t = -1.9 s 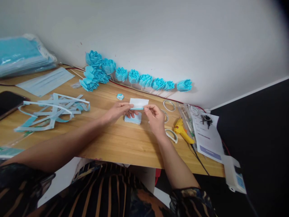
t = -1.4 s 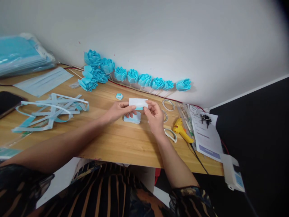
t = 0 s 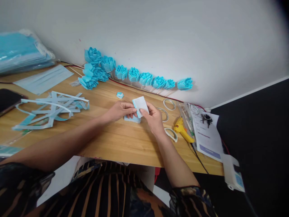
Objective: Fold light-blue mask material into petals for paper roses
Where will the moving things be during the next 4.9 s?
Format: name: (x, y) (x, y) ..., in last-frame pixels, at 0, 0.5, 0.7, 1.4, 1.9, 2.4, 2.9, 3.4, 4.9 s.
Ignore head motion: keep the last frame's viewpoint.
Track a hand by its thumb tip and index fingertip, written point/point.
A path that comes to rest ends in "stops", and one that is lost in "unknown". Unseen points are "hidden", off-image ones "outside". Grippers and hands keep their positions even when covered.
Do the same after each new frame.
light-blue and white mask fabric piece: (140, 106) (139, 106) (140, 106) (138, 106) (135, 104) (135, 104) (138, 107) (138, 109) (141, 108)
left hand: (138, 111)/(135, 115) (138, 110)/(133, 114) (138, 111)/(133, 113) (136, 105)/(131, 111) (135, 104)/(130, 109) (136, 106)/(131, 110) (138, 110)/(133, 115) (139, 114)/(136, 116) (138, 112)/(134, 116)
right hand: (140, 109)/(140, 103) (137, 112)/(138, 103) (136, 113)/(138, 103) (136, 113)/(136, 104) (143, 111)/(146, 96) (141, 113)/(133, 106) (141, 111)/(141, 100) (139, 111)/(141, 100) (143, 109)/(140, 106)

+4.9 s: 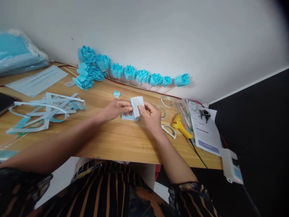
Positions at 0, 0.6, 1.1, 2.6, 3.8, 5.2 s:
light-blue and white mask fabric piece: (137, 105) (136, 106) (136, 106) (134, 105) (130, 102) (133, 104)
left hand: (134, 110)/(132, 114) (135, 110)/(132, 115) (135, 109)/(130, 113) (134, 106)/(128, 112) (132, 103)/(131, 107) (135, 109)/(135, 102)
right hand: (139, 107)/(137, 104) (137, 108)/(135, 107) (132, 112)/(133, 102) (134, 112)/(134, 99) (136, 109)/(133, 109) (140, 104)/(137, 100)

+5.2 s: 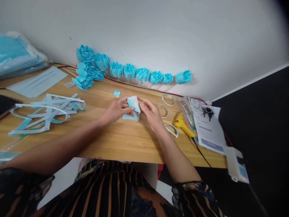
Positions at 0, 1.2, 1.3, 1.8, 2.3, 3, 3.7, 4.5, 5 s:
left hand: (136, 109)/(135, 102) (132, 103)/(132, 96) (133, 104)/(133, 96) (135, 107)/(134, 97) (135, 107)/(136, 99) (133, 106)/(135, 96) (134, 106)/(134, 92) (135, 107)/(133, 111) (134, 105)/(131, 111)
right hand: (140, 103)/(137, 99) (139, 106)/(140, 98) (136, 109)/(137, 104) (137, 107)/(138, 101) (137, 107)/(137, 108) (138, 107)/(139, 110) (136, 108)/(138, 109) (139, 106)/(139, 105) (140, 108)/(136, 108)

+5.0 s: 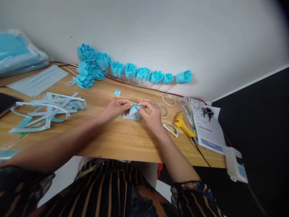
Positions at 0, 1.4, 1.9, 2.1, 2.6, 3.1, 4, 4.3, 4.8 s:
light-blue and white mask fabric piece: (135, 108) (139, 106) (139, 105) (140, 104) (139, 112) (137, 106) (133, 101) (132, 101) (139, 100)
left hand: (135, 104)/(132, 110) (135, 108)/(133, 110) (136, 110)/(134, 114) (137, 109)/(135, 113) (138, 114)/(131, 119) (136, 110)/(131, 115) (134, 105)/(128, 110) (134, 104)/(127, 109) (140, 104)/(134, 109)

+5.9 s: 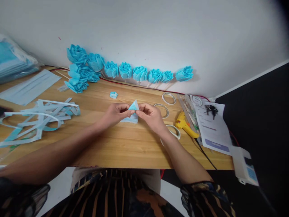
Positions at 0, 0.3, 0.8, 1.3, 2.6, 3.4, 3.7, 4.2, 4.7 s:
light-blue and white mask fabric piece: (134, 107) (133, 108) (135, 115) (134, 113) (133, 112) (134, 110) (134, 111) (132, 108) (132, 109)

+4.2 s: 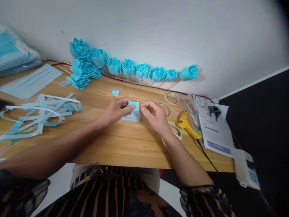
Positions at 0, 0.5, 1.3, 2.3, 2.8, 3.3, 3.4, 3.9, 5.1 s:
small piece of white tape: hidden hidden hidden (155, 122) (154, 122) (160, 119) (162, 118) (139, 108) hidden
right hand: (141, 108)/(141, 110) (140, 110)/(141, 112) (141, 108)/(142, 111) (161, 106)/(158, 106) (156, 124)/(155, 124) (160, 120)/(159, 120) (162, 117)/(161, 117) (143, 110)/(138, 110) (141, 113)/(137, 112)

